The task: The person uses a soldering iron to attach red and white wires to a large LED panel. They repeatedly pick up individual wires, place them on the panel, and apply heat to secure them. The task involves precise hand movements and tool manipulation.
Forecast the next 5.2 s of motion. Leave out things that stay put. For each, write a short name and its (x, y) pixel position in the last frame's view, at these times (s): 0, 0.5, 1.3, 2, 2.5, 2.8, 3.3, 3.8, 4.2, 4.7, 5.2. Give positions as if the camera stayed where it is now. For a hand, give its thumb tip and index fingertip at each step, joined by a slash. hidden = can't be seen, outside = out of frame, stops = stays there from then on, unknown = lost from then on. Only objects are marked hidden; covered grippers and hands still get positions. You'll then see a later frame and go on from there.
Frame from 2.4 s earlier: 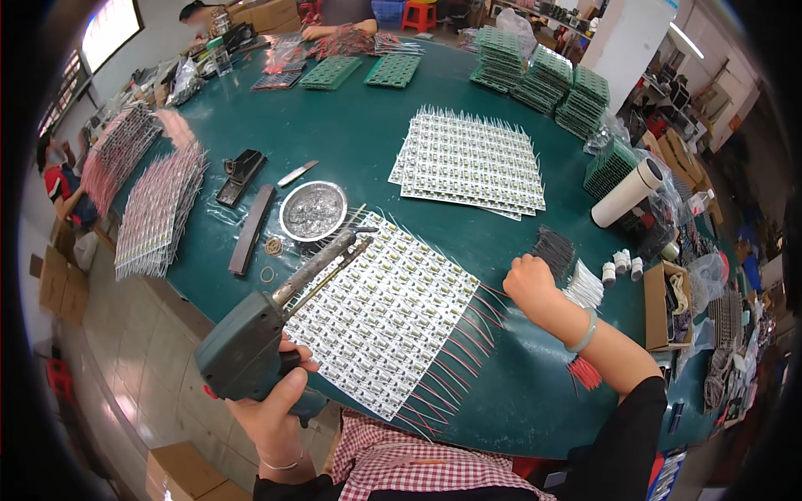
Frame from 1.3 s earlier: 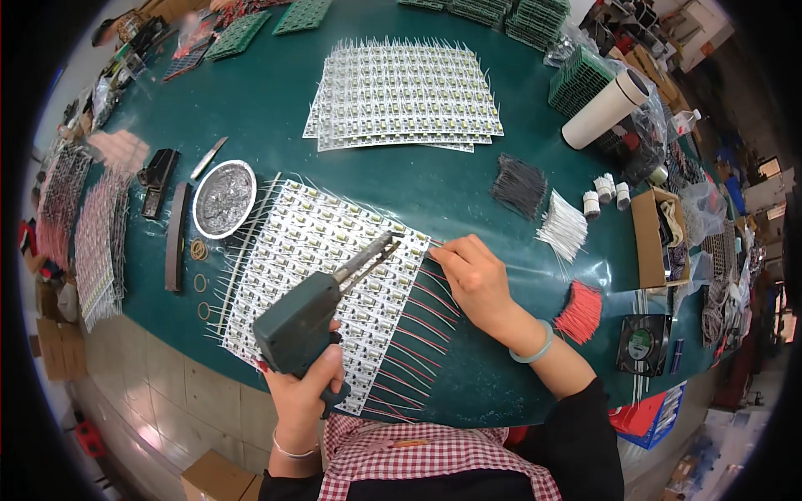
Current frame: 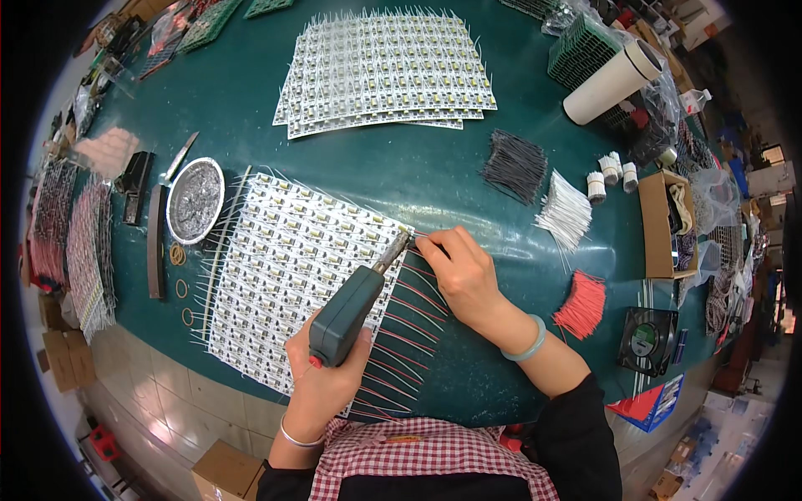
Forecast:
dark green soldering gun: (351, 307) (306, 298) (342, 327) (343, 330) (344, 327) (344, 327) (157, 299) (289, 349) (335, 349) stops
left hand: (366, 331)/(357, 324) (344, 342)/(321, 298) (360, 356)/(349, 344) (360, 355)/(350, 342) (359, 352)/(350, 340) (359, 354)/(345, 341) (188, 308)/(178, 300) (320, 376)/(297, 347) (354, 373)/(341, 360) stops
right hand: (435, 258)/(426, 239) (435, 259)/(426, 240) (428, 276)/(419, 256) (427, 275)/(418, 255) (429, 273)/(418, 253) (427, 274)/(417, 255) (426, 272)/(419, 255) (427, 289)/(419, 275) (424, 284)/(413, 271) stops

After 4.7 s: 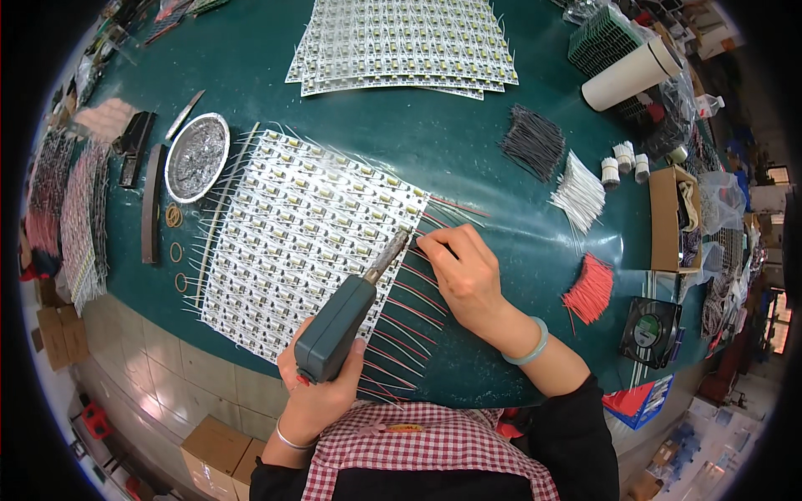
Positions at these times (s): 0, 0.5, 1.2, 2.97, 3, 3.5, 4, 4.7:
dark green soldering gun: (342, 317) (338, 319) (319, 330) (340, 335) (338, 335) (325, 342) (326, 348) (327, 352)
left hand: (358, 342)/(349, 326) (356, 343)/(349, 332) (347, 357)/(335, 345) (353, 360)/(344, 346) (353, 361)/(343, 347) (349, 366)/(340, 356) (345, 372)/(334, 359) (344, 375)/(336, 363)
right hand: (436, 257)/(427, 240) (434, 253)/(426, 239) (444, 272)/(438, 255) (429, 271)/(420, 256) (429, 271)/(420, 256) (426, 268)/(421, 256) (422, 284)/(415, 272) (420, 285)/(413, 271)

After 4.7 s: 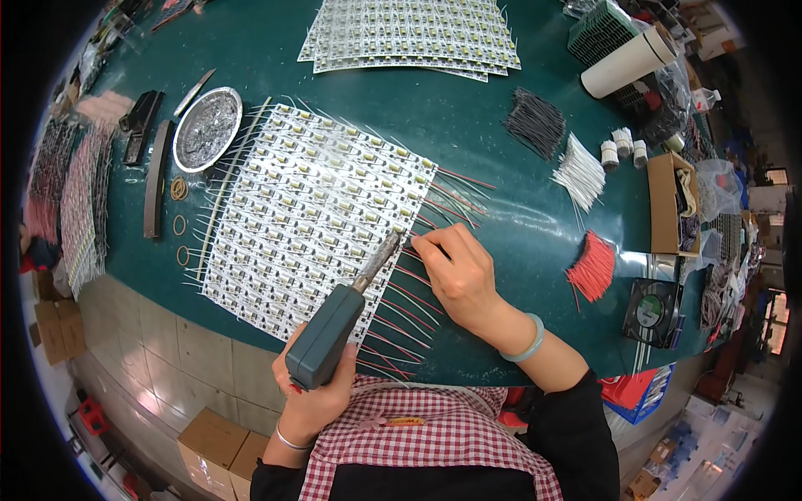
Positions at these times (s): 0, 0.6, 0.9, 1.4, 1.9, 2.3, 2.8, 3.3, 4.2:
dark green soldering gun: (332, 324) (319, 332) (325, 337) (333, 337) (323, 342) (319, 345) (324, 352) (324, 353) (291, 348)
left hand: (348, 349)/(341, 335) (341, 355)/(329, 339) (342, 360)/(332, 346) (346, 361)/(339, 348) (341, 363)/(334, 350) (339, 367)/(327, 352) (339, 373)/(332, 361) (339, 376)/(332, 364) (317, 368)/(300, 353)
right hand: (427, 257)/(421, 241) (425, 273)/(419, 258) (423, 275)/(416, 262) (425, 271)/(415, 260) (423, 274)/(415, 260) (423, 277)/(417, 265) (416, 284)/(407, 275) stops

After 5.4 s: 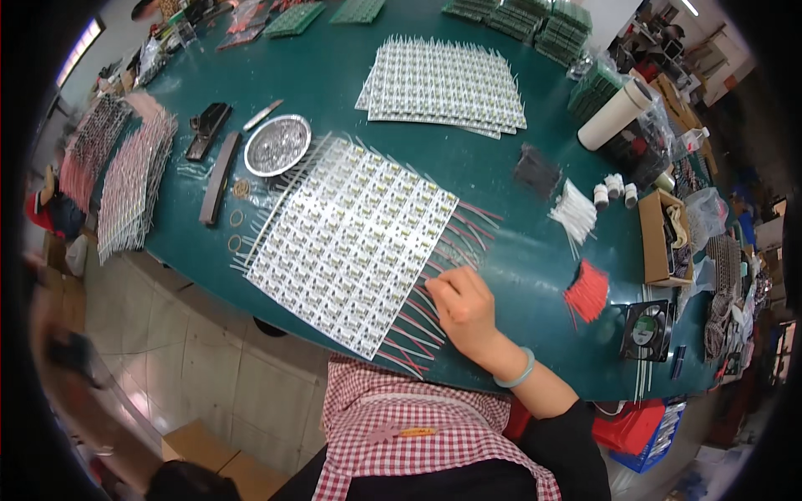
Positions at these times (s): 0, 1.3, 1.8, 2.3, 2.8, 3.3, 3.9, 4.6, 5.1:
dark green soldering gun: (69, 351) (351, 354) (341, 360) (340, 367) (344, 367) (336, 371) (343, 368) (327, 378) (335, 380)
left hand: (61, 296)/(39, 261) (358, 369)/(355, 359) (352, 379)/(347, 363) (350, 386)/(343, 370) (354, 383)/(346, 373) (347, 388)/(342, 377) (350, 383)/(346, 374) (342, 392)/(336, 380) (343, 397)/(337, 384)
right hand: (438, 290)/(432, 284) (429, 304)/(425, 299) (430, 302)/(427, 298) (424, 314)/(421, 309) (422, 314)/(420, 310) (422, 314)/(420, 310) (422, 313)/(420, 311) (421, 323)/(421, 320) (415, 323)/(415, 323)

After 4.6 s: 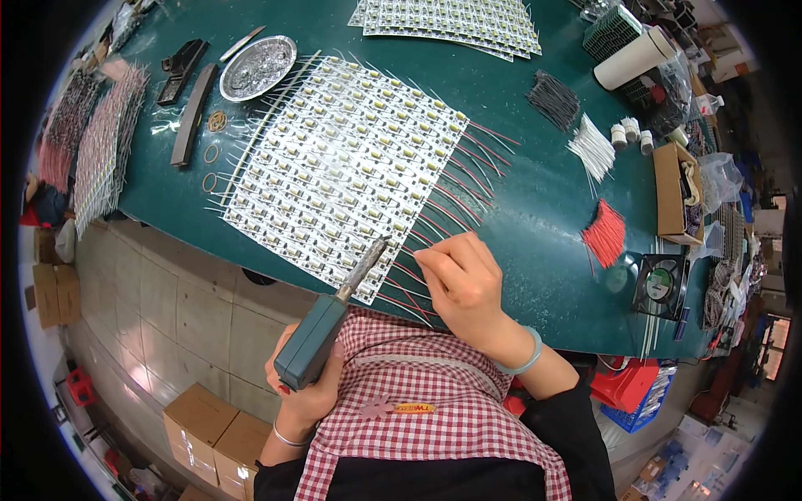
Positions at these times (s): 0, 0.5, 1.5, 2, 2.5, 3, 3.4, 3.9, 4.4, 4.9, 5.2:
dark green soldering gun: (317, 332) (327, 333) (304, 329) (304, 324) (306, 336) (313, 351) (324, 349) (326, 348) (317, 353) (307, 357) (309, 360)
short black wire: hidden hidden hidden (539, 108) (507, 143) (401, 265) (400, 265) (400, 266) (401, 266) hidden hidden
left hand: (336, 348)/(327, 334) (337, 353)/(329, 339) (326, 346)/(309, 332) (327, 342)/(313, 327) (327, 352)/(318, 335) (333, 368)/(322, 354) (336, 367)/(327, 354) (342, 365)/(328, 346) (336, 371)/(327, 356) (329, 372)/(317, 357) (328, 374)/(318, 362)
right hand: (425, 260)/(425, 258) (417, 261)/(417, 261) (485, 186)/(486, 186) (534, 115)/(542, 112) (521, 151)/(525, 147) (412, 277)/(410, 271) (412, 276)/(409, 270) (413, 276)/(409, 272) (413, 276)/(409, 271) (462, 298)/(462, 293) (408, 289)/(406, 285)

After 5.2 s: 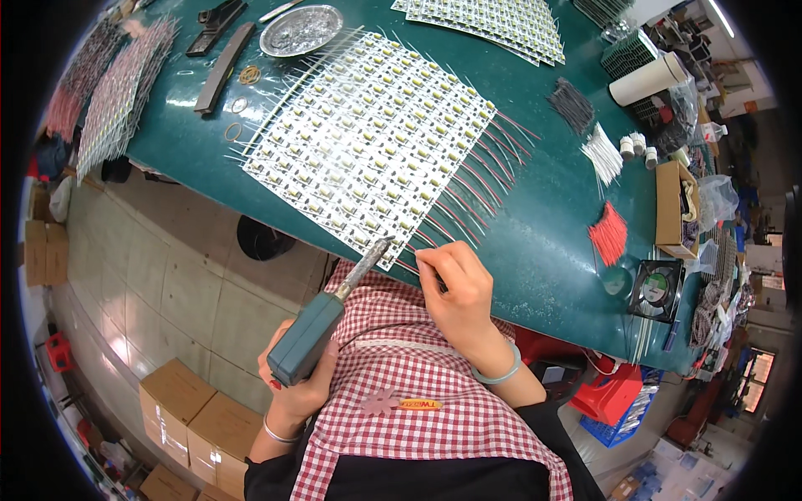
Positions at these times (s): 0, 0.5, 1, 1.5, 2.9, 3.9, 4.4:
dark green soldering gun: (312, 329) (325, 331) (309, 332) (316, 332) (290, 323) (300, 343) (315, 342)
short black wire: hidden hidden hidden hidden (554, 110) (397, 265) (396, 265)
left hand: (330, 346)/(322, 332) (335, 347)/(327, 336) (330, 347)/(320, 335) (330, 349)/(325, 336) (317, 337)/(305, 321) (322, 359)/(309, 340) (327, 359)/(320, 348)
right hand: (424, 263)/(424, 256) (417, 262)/(417, 256) (417, 261)/(419, 256) (416, 263)/(417, 258) (552, 114)/(557, 114) (404, 273)/(407, 270) (404, 270)/(407, 270)

